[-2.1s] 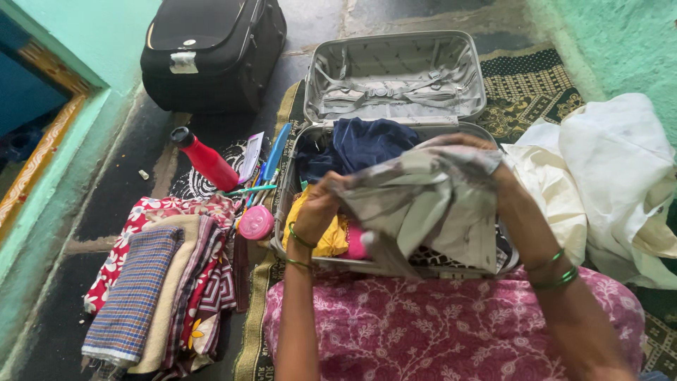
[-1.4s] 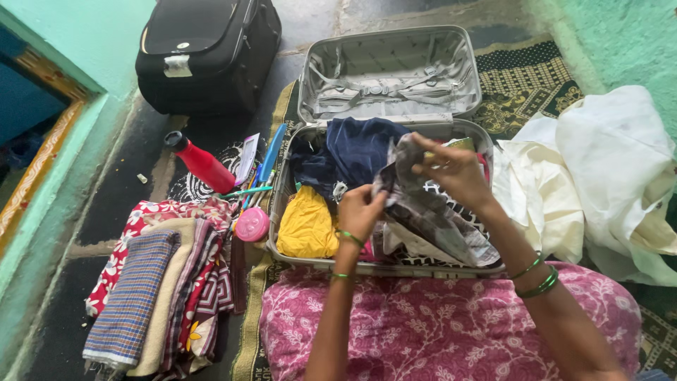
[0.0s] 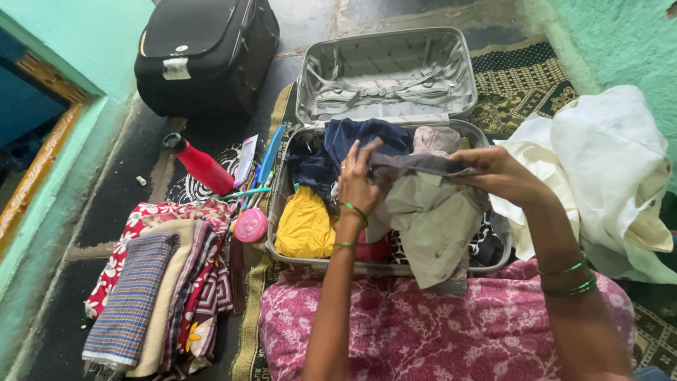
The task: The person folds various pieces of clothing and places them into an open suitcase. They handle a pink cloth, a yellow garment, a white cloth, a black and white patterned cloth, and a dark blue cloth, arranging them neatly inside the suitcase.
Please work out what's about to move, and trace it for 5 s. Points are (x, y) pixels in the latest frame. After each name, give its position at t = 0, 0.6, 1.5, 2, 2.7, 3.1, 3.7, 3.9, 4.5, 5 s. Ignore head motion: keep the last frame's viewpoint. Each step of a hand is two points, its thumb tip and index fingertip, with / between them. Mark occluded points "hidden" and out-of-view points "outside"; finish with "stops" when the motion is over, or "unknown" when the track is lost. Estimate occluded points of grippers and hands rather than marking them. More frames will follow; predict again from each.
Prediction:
grey patterned blouse: (428, 206) (396, 179) (386, 211) (405, 213) (414, 240) (415, 198) (411, 203) (405, 207) (357, 215) (351, 215)
left hand: (385, 173)/(374, 147) (301, 155)/(301, 133) (295, 182)/(291, 183) (370, 238)/(374, 209) (363, 194)/(358, 179) (413, 163)/(397, 148) (349, 243)/(347, 229) (330, 252)/(334, 244) (293, 236)/(287, 230) (289, 241)/(278, 232)
right hand: (454, 181)/(444, 167) (487, 132)/(487, 116) (437, 168)/(443, 156) (379, 136)/(380, 125) (471, 191)/(452, 153) (456, 118)/(446, 92) (369, 213)/(373, 210) (355, 259)/(350, 248) (461, 182)/(449, 178) (391, 161)/(402, 155)

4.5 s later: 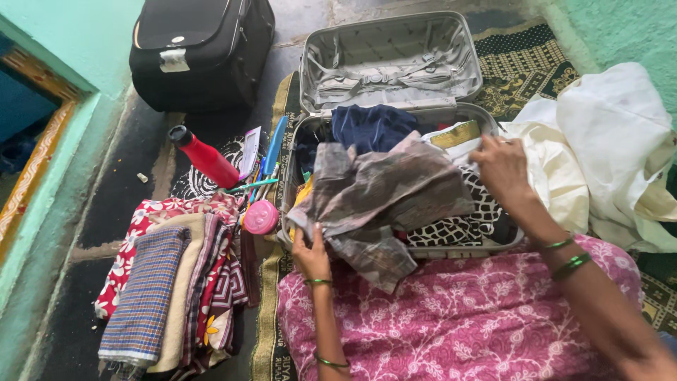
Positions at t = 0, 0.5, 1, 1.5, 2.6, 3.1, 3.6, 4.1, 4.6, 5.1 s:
grey patterned blouse: (379, 201) (372, 202) (373, 185) (375, 186) (388, 169) (402, 168) (399, 171) (413, 169) (408, 170) (398, 172)
left hand: (317, 224)/(310, 219) (314, 229)/(300, 222) (331, 279)/(351, 247) (322, 231)/(321, 225) (342, 213)/(353, 184) (394, 178)/(382, 153) (362, 175)/(334, 169) (371, 214)/(390, 201) (318, 204)/(308, 179) (330, 225)/(344, 211)
right hand: (482, 163)/(470, 160) (409, 147)/(417, 141) (439, 196)/(425, 160) (461, 174)/(452, 167) (456, 148)/(474, 129) (475, 160)/(487, 148) (480, 157)/(481, 155) (480, 155)/(494, 142) (365, 230)/(354, 182) (384, 213)/(368, 194)

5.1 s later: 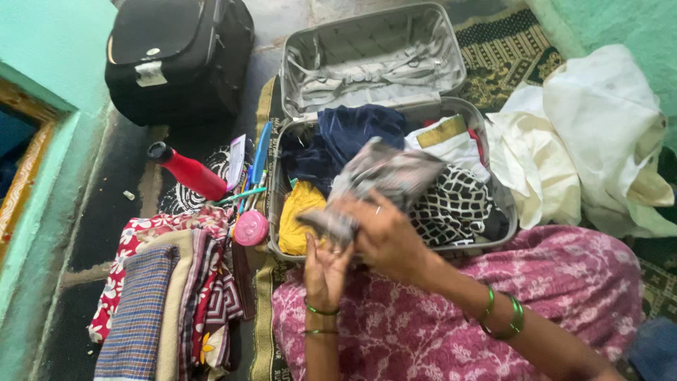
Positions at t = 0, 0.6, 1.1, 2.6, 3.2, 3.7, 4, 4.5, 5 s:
grey patterned blouse: (376, 182) (395, 213) (445, 113) (426, 137) (429, 138) (430, 135) (431, 139) (443, 136) (443, 136)
left hand: (311, 239)/(325, 224) (364, 235)/(383, 219) (397, 127)/(413, 125) (366, 142)/(342, 127) (360, 143)/(339, 121) (353, 148)/(337, 130) (372, 153)/(355, 135) (450, 193)/(430, 164) (450, 194)/(433, 164)
right hand: (362, 228)/(344, 210) (418, 202)/(422, 191) (460, 91)/(476, 80) (418, 142)/(425, 122) (420, 140)/(427, 121) (419, 139)/(426, 120) (434, 140)/(436, 122) (497, 164)/(504, 148) (631, 143)/(669, 141)

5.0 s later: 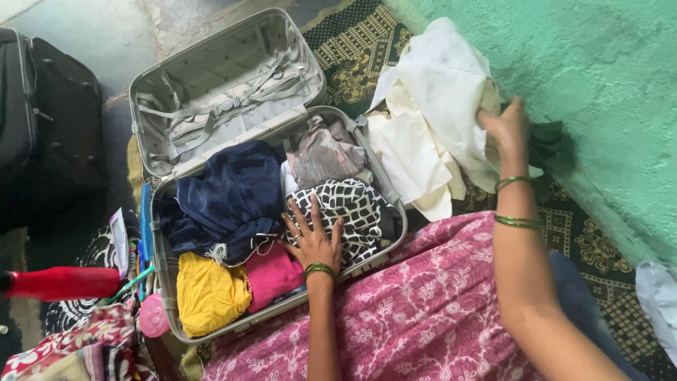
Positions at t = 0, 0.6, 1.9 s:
large white cloth: (453, 95) (505, 50) (400, 139)
right hand: (481, 111)/(509, 99) (542, 32)/outside (377, 129)/(372, 126)

